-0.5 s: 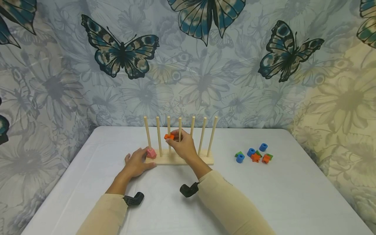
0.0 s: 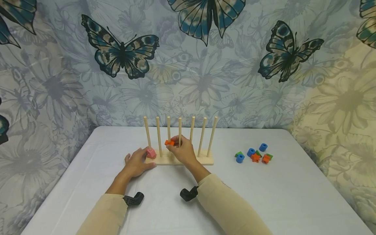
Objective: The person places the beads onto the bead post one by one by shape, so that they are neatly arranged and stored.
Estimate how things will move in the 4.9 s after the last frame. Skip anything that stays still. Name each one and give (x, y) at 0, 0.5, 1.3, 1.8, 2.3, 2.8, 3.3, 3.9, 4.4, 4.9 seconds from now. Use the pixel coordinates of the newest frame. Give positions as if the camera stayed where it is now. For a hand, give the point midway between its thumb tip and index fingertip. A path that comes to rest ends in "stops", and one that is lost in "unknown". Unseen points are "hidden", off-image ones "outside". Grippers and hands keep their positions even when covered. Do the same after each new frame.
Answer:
orange star bead: (170, 143) (170, 149) (170, 154) stops
right hand: (173, 144) (174, 150) (181, 148) (193, 144) (210, 144) (224, 142) (251, 134) (264, 144) (264, 152) (262, 154)

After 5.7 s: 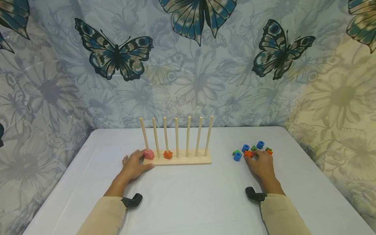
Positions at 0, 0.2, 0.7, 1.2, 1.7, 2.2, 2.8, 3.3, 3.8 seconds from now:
orange star bead: (248, 153) (249, 152) (252, 149) (251, 151) (254, 149) (251, 142) (247, 126) (221, 106) (190, 101)
right hand: (255, 156) (255, 154) (260, 150) (260, 148) (260, 148) (257, 141) (253, 126) (227, 106) (195, 101)

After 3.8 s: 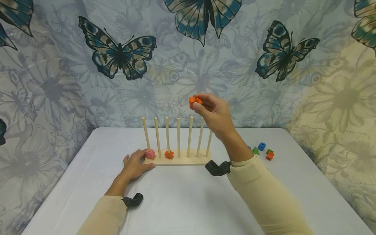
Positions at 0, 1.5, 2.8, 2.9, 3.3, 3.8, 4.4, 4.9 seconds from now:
orange star bead: (195, 102) (166, 121) (168, 141) (168, 142) (168, 147) stops
right hand: (198, 101) (170, 120) (172, 141) (172, 143) (173, 147) (174, 145) (184, 134) (203, 135)

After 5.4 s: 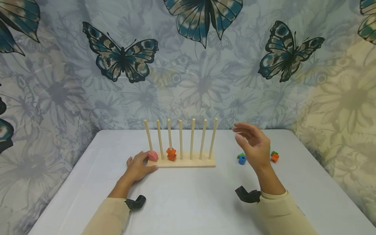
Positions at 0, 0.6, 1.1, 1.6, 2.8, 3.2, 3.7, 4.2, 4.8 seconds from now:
orange star bead: (274, 158) (274, 158) (274, 158) (275, 157) (276, 156) (275, 156) (275, 148) (268, 137) (253, 124)
right hand: (243, 130) (275, 130) (287, 138) (285, 146) (281, 154) (281, 157) (279, 149) (270, 139) (256, 127)

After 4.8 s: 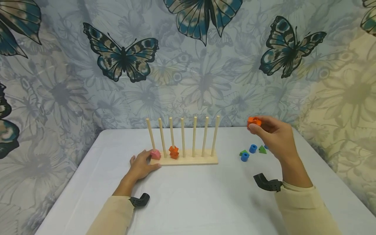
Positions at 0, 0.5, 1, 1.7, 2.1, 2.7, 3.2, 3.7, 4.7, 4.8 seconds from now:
orange star bead: (254, 121) (228, 107) (192, 106) (171, 111) (171, 118) (171, 126) (172, 135) (173, 141) (173, 145) (173, 145)
right hand: (257, 124) (230, 110) (195, 107) (174, 112) (173, 118) (175, 126) (176, 136) (178, 142) (192, 142) (196, 141)

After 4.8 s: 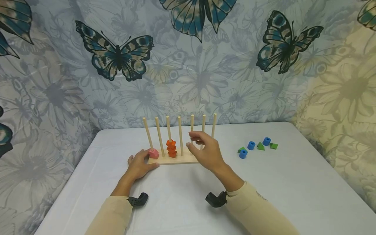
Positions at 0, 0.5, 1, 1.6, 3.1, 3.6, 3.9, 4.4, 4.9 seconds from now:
blue cylinder bead: (243, 154) (243, 154) (243, 154) (243, 154) (243, 146) (240, 129) (233, 119) (213, 106) (198, 107)
right hand: (193, 140) (229, 136) (252, 140) (253, 150) (247, 145) (244, 129) (237, 120) (217, 107) (201, 107)

